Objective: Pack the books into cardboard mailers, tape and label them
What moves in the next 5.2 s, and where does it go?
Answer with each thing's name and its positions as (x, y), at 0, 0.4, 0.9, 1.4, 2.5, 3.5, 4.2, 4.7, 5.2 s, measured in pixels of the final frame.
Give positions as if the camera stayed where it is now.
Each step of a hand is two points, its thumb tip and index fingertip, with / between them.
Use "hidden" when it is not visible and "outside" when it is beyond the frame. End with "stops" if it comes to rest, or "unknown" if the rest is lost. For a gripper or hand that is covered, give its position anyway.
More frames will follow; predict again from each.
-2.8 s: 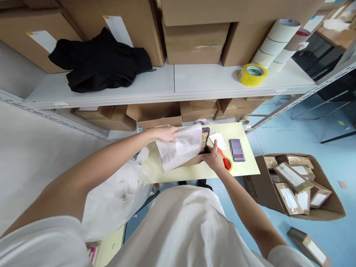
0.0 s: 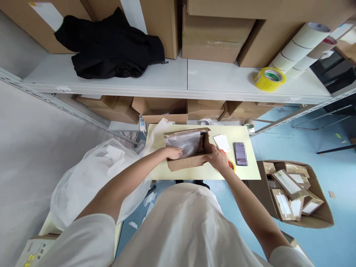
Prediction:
brown cardboard mailer box: (187, 151) (187, 152) (187, 147) (187, 145) (195, 149) stops
blue and orange tape dispenser: (230, 165) (230, 165) (230, 165) (230, 165) (230, 165) (239, 148) (214, 144) (210, 143) (217, 145)
left hand: (181, 155)/(181, 156) (169, 150)/(175, 146) (169, 166)/(168, 134) (172, 149)/(171, 141) (192, 164)/(185, 144) (192, 164)/(187, 148) (194, 139)/(196, 139) (191, 142)/(189, 145) (169, 147)/(168, 151)
right hand: (206, 157)/(209, 146) (207, 158)/(212, 147) (212, 152)/(213, 146) (205, 147)/(207, 133) (214, 163)/(213, 144) (249, 147)/(247, 154) (220, 137)/(224, 143) (216, 138)/(220, 143) (220, 140)/(225, 144)

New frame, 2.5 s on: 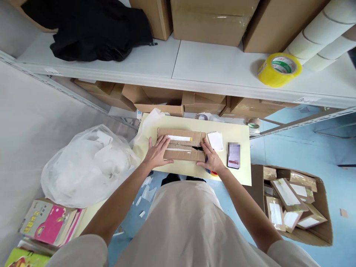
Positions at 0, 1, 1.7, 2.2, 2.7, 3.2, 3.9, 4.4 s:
blue and orange tape dispenser: (212, 171) (224, 151) (193, 144) (187, 143) (198, 145) (199, 145) (206, 146) (218, 148)
left hand: (174, 160)/(170, 139) (174, 161)/(171, 144) (177, 135)/(181, 135) (171, 138)/(169, 141) (153, 140)/(153, 144) (158, 143)/(156, 135) (165, 161)/(172, 132) (170, 165)/(176, 135)
right hand: (196, 163)/(200, 142) (236, 152)/(234, 160) (201, 137)/(208, 144) (195, 139)/(202, 144) (204, 140)/(211, 145) (206, 140)/(212, 146) (211, 142)/(217, 148) (223, 146)/(228, 151)

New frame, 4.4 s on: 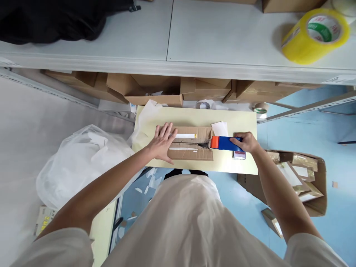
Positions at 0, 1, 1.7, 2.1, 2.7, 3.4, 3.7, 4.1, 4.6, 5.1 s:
brown cardboard mailer box: (188, 143) (189, 141) (186, 142) (185, 142) (184, 145) (182, 146) (181, 150) (181, 153) (175, 143) (172, 140)
blue and orange tape dispenser: (226, 143) (240, 146) (219, 145) (221, 147) (217, 150) (219, 156) stops
left hand: (174, 164)/(178, 131) (199, 160)/(206, 131) (202, 163)/(213, 146) (204, 163)/(213, 140) (165, 161)/(158, 136) (168, 159)/(165, 136) (166, 151)/(165, 134) (163, 146)/(160, 138) (159, 134)/(159, 135) (182, 137)/(181, 124)
right hand: (231, 140)/(237, 145) (247, 141)/(253, 146) (214, 143)/(218, 147) (226, 154)/(227, 153) (209, 165)/(219, 145) (201, 157)/(207, 140) (204, 153)/(205, 142) (207, 145)/(205, 142) (198, 137)/(196, 136) (212, 160)/(217, 157)

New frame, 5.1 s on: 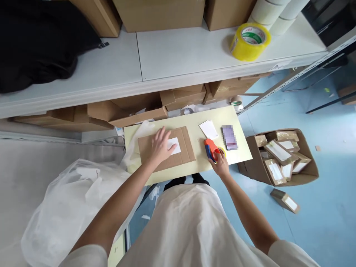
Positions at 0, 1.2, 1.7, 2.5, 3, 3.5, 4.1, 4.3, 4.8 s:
brown cardboard mailer box: (166, 149) (194, 144) (176, 149) (172, 149) stops
blue and orange tape dispenser: (213, 151) (211, 156) (205, 172) (191, 179) (192, 186) (189, 150) (194, 143) (198, 153) (200, 185)
left hand: (175, 144)/(171, 132) (219, 135)/(215, 137) (193, 136)/(190, 136) (191, 144)/(192, 136) unknown
right hand: (209, 158)/(213, 153) (227, 154)/(223, 157) (217, 159)/(213, 166) (203, 167)/(199, 174) (200, 174)/(197, 179) (201, 141)/(195, 144) (200, 149)/(199, 135) (205, 159)/(202, 144) (206, 193)/(203, 173)

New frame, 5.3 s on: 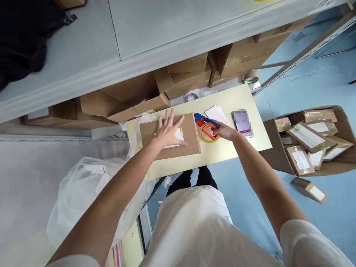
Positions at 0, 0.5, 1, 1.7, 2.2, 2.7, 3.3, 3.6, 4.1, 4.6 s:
brown cardboard mailer box: (170, 136) (172, 138) (169, 136) (172, 132) (171, 134) (171, 132) (167, 131) (168, 133) (169, 141) (175, 146)
blue and orange tape dispenser: (207, 128) (212, 146) (205, 156) (198, 121) (204, 159) (197, 165) (203, 129) (208, 151) (205, 153) (211, 143)
left hand: (185, 147)/(182, 117) (189, 145)/(188, 116) (187, 133)/(177, 108) (181, 127)/(176, 103) (182, 129)/(179, 105) (175, 122)/(161, 102) (185, 130)/(180, 110) (185, 131)/(180, 111) (181, 132)/(168, 115) (191, 144)/(186, 118)
right hand: (214, 134)/(206, 120) (217, 154)/(212, 137) (207, 165)/(209, 147) (202, 129)/(199, 114) (208, 169)/(207, 150) (197, 175)/(201, 153) (208, 135)/(202, 121) (213, 161)/(210, 142) (208, 160)/(207, 143) unknown

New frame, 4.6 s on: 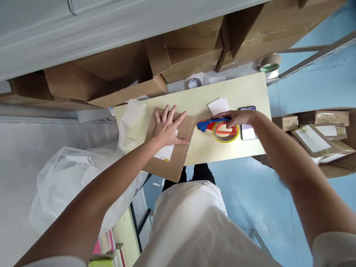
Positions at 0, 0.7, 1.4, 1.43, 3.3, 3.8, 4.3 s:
blue and orange tape dispenser: (210, 143) (221, 130) (214, 143) (213, 142) outside stops
left hand: (188, 143)/(184, 112) (188, 142)/(185, 113) (159, 144)/(149, 134) (159, 144)/(149, 134) (172, 181)/(167, 160) (158, 167)/(160, 157) (165, 170)/(164, 160)

